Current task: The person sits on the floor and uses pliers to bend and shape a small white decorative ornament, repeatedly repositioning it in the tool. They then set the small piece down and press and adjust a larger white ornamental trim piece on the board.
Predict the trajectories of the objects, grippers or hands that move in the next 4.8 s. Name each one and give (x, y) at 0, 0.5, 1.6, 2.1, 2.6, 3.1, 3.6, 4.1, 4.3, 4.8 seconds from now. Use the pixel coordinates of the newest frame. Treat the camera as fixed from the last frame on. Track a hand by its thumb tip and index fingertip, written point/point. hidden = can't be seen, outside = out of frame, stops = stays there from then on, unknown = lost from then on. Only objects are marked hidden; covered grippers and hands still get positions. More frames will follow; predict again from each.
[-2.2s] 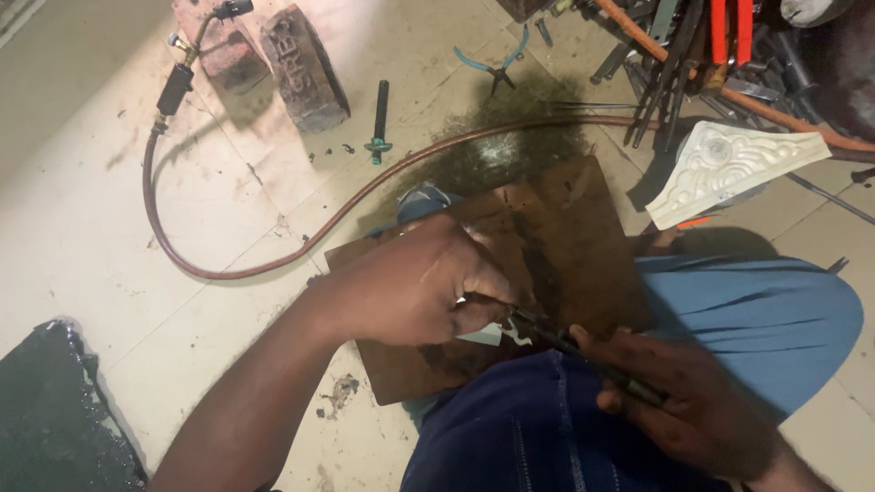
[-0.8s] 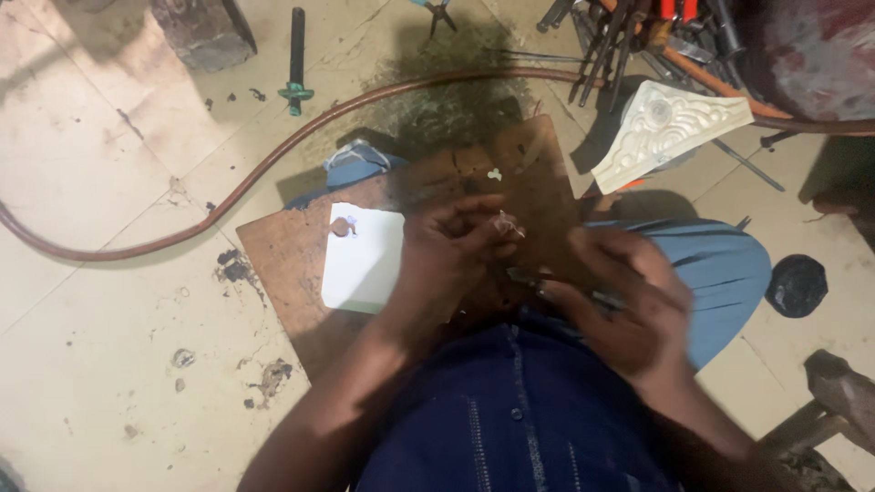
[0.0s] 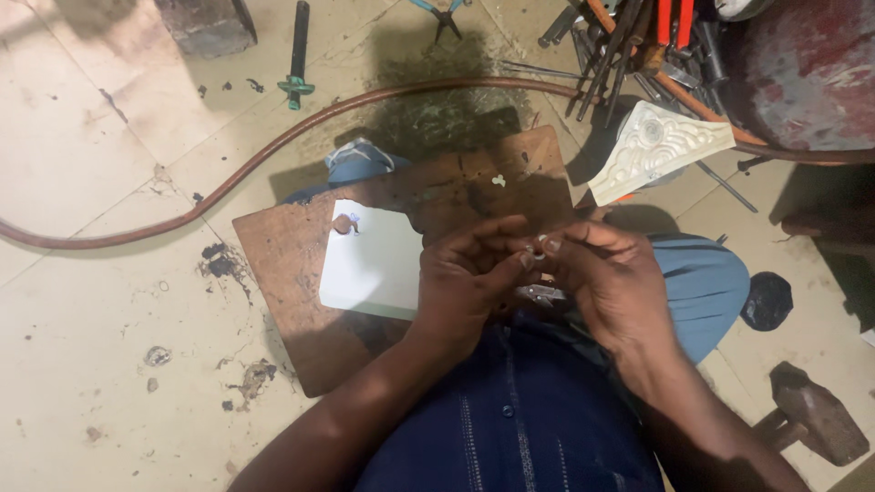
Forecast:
dark metal pliers: (550, 297) (550, 297) (550, 297) (550, 297) (550, 297) (554, 299) (584, 296) (540, 289) stops
small white curled ornament: (537, 250) (524, 241) (532, 251) (531, 250) (502, 236) (504, 223) (491, 214) (498, 218) (500, 223) (502, 226)
left hand: (524, 254)/(523, 222) (516, 239)/(512, 211) (518, 239)/(527, 241) (519, 257)/(526, 253) (495, 241)/(507, 248) (497, 229)/(509, 233) (485, 214)/(495, 222) (493, 223)/(496, 244) (497, 228)/(499, 246) (499, 233)/(506, 241)
right hand: (554, 241)/(545, 238) (547, 256)/(563, 189) (547, 273)/(568, 198) (548, 258)/(569, 186) (558, 291)/(563, 245) (579, 336)/(562, 273) (580, 341)/(578, 319) (546, 335)/(539, 300) (548, 332)/(540, 314) (550, 331)/(547, 337)

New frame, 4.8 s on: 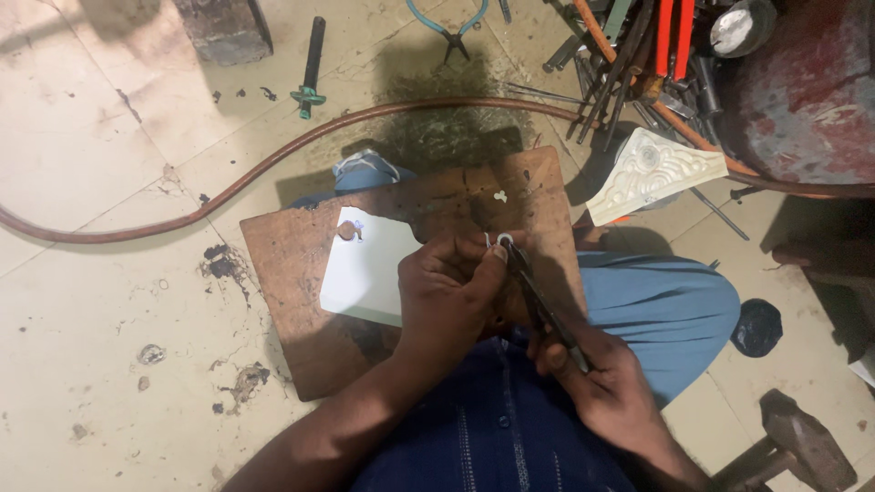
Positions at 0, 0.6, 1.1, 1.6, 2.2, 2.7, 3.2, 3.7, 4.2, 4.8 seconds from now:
dark metal pliers: (541, 305) (541, 304) (541, 302) (547, 304) (551, 306) (550, 305) (552, 307) (554, 310) stops
left hand: (498, 248)/(505, 256) (496, 249)/(503, 259) (497, 250)/(501, 256) (497, 245)/(503, 261) (509, 250)/(518, 271) (507, 251)/(510, 275) (505, 252)/(509, 273) (506, 255)/(507, 279) (512, 260)/(517, 278) (511, 259)/(518, 275)
right hand: (545, 347)/(542, 354) (547, 346)/(539, 341) (549, 348)/(540, 356) (552, 355)/(539, 338) (551, 346)/(540, 333) (551, 345)/(544, 341) (552, 351)/(547, 346) (556, 354)/(552, 354) (556, 357)/(547, 343) (553, 356)/(546, 355)

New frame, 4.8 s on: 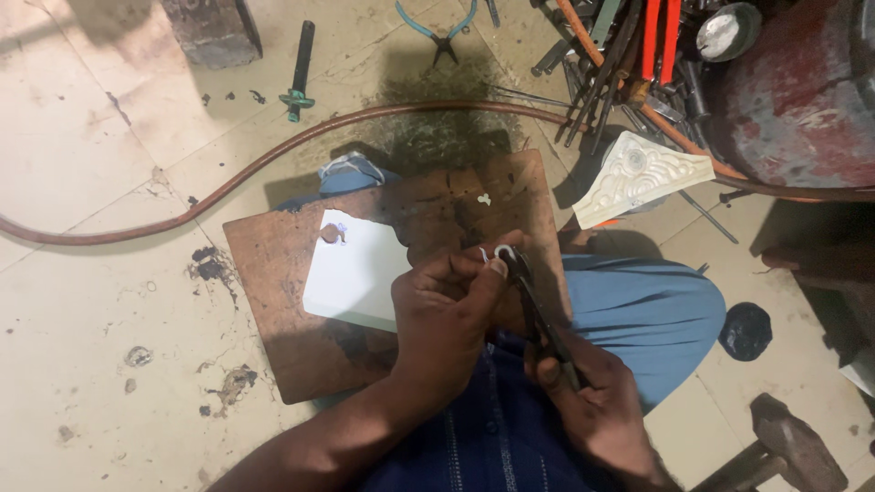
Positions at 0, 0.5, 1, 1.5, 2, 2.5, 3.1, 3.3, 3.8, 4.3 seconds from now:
dark metal pliers: (541, 317) (552, 319) (578, 212) (583, 215) (578, 212) (567, 216) (578, 201) (581, 194) (534, 204) (508, 298)
small white curled ornament: (502, 253) (503, 249) (518, 294) (553, 279) (549, 242) (550, 248) (523, 249) (521, 254) (493, 272) (458, 221)
left hand: (496, 262)/(503, 278) (498, 256)/(502, 267) (511, 320)/(487, 291) (503, 286)/(531, 252) (514, 256)/(517, 235) (526, 265)/(530, 250) (512, 253)/(521, 249) (497, 256)/(511, 244) (485, 262)/(482, 269) (450, 212)/(445, 224)
right hand: (539, 359)/(534, 358) (552, 355)/(538, 344) (545, 309)/(543, 281) (544, 296)/(539, 303) (559, 257)/(538, 248) (556, 260)/(533, 252) (533, 259)/(522, 247) (537, 263)/(528, 255) (512, 274)/(510, 235) (518, 342)/(507, 305)

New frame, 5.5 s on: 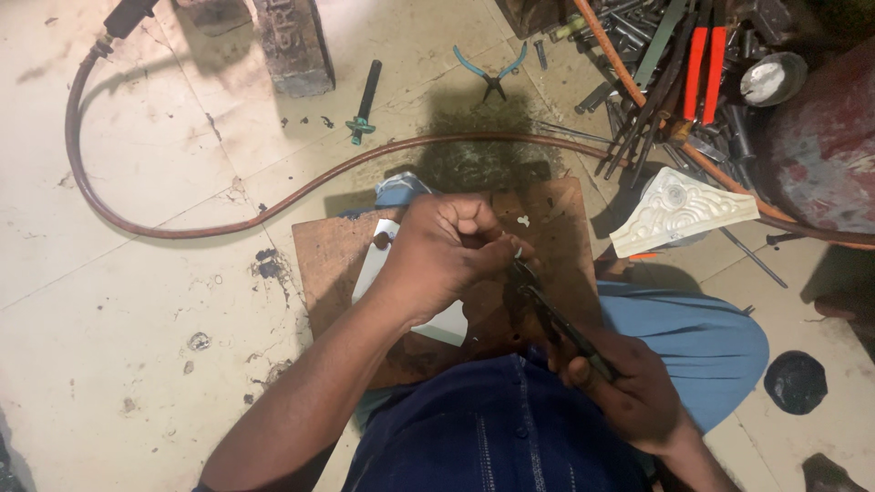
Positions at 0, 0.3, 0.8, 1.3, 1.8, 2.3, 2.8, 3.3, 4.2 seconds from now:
dark metal pliers: (551, 314) (552, 314) (558, 314) (560, 309) (560, 308) (561, 310) (563, 311) (623, 347) (600, 359)
small white curled ornament: (518, 251) (518, 250) (522, 242) (526, 240) (527, 241) (528, 243) (529, 244) (523, 241) (540, 273)
left hand: (514, 243)/(500, 253) (513, 240)/(499, 253) (515, 236)/(522, 250) (521, 238)/(531, 242) (522, 241)/(533, 247) (520, 241)/(532, 252) (522, 240)/(531, 254) (514, 234)/(516, 239) (536, 278)/(564, 184)
right hand: (569, 362)/(556, 359) (570, 363)/(553, 350) (564, 362)/(552, 352) (564, 356)/(551, 350) (563, 357)/(553, 351) (565, 358)/(557, 348) (564, 360)/(556, 332) (636, 394)/(644, 346) (569, 287)/(575, 246)

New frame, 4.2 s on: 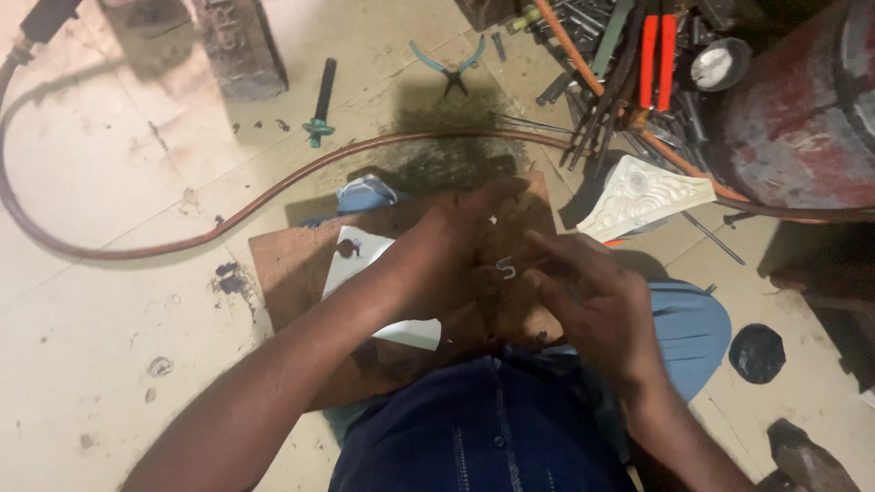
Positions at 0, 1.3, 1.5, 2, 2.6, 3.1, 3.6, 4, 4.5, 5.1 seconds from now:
small white curled ornament: (506, 269) (524, 258) (532, 262) (542, 259) (548, 253) (544, 262) (540, 264) (532, 276) (523, 288) (552, 263)
white sheet with scalloped edge: (366, 273) (366, 273) (366, 273) (366, 273) (366, 273) (366, 273) (366, 273) (366, 273) (366, 273) (349, 302)
left hand: (502, 275)/(523, 179) (516, 256)/(517, 252) (526, 261)/(528, 254) (518, 243)/(534, 253) (538, 273)/(540, 272) (540, 277)/(534, 282) (526, 292)/(530, 275) (526, 292)/(526, 289) (516, 305)/(511, 298) (335, 318)/(275, 288)
right hand: (535, 281)/(539, 240) (559, 271)/(551, 253) (556, 268)/(547, 257) (563, 255)/(554, 261) (563, 256)/(556, 264) (560, 265)/(554, 266) (558, 268)/(552, 271) (550, 285)/(543, 279) (533, 295)/(527, 284) (563, 263)/(556, 259)

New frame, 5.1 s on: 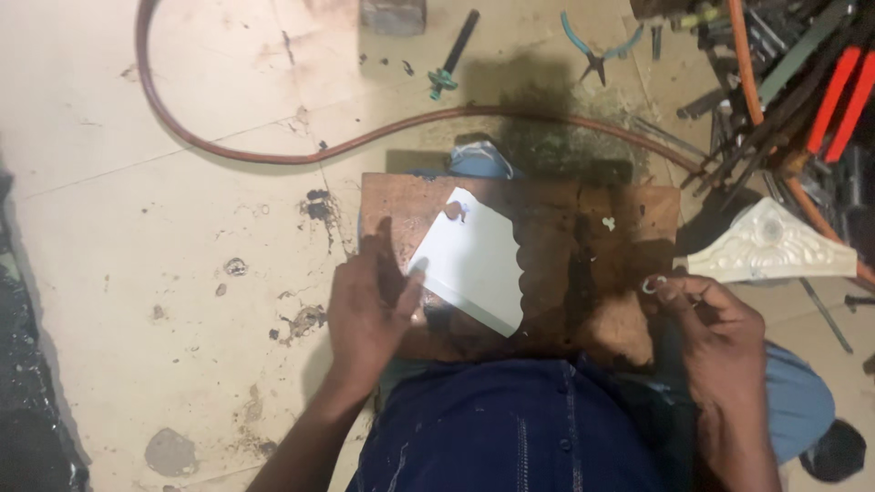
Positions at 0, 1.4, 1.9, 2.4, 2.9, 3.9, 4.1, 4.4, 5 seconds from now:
small white curled ornament: (651, 284) (852, 263) (798, 238) (744, 214) (614, 240) (633, 250) stops
white sheet with scalloped edge: (469, 262) (573, 66) stops
large white embossed triangular trim: (766, 243) (766, 243) (774, 249) (655, 159) (467, 157) (481, 222) (496, 229) (502, 238) (523, 290)
left hand: (422, 271)/(378, 226) (672, 248)/(695, 211) (725, 258)/(733, 233) (558, 200)/(579, 167) (400, 198)/(416, 173) (435, 253)/(445, 227) (453, 259)/(465, 230) (457, 262)/(468, 229) (482, 300)/(499, 277)
right hand: (665, 289)/(658, 282) (850, 254)/(856, 248) (843, 239)/(838, 238) (748, 224)/(735, 218) (617, 236)/(615, 235) (653, 401)/(640, 379) (658, 471)/(634, 449) (616, 316)/(606, 311) (540, 251)/(544, 227)

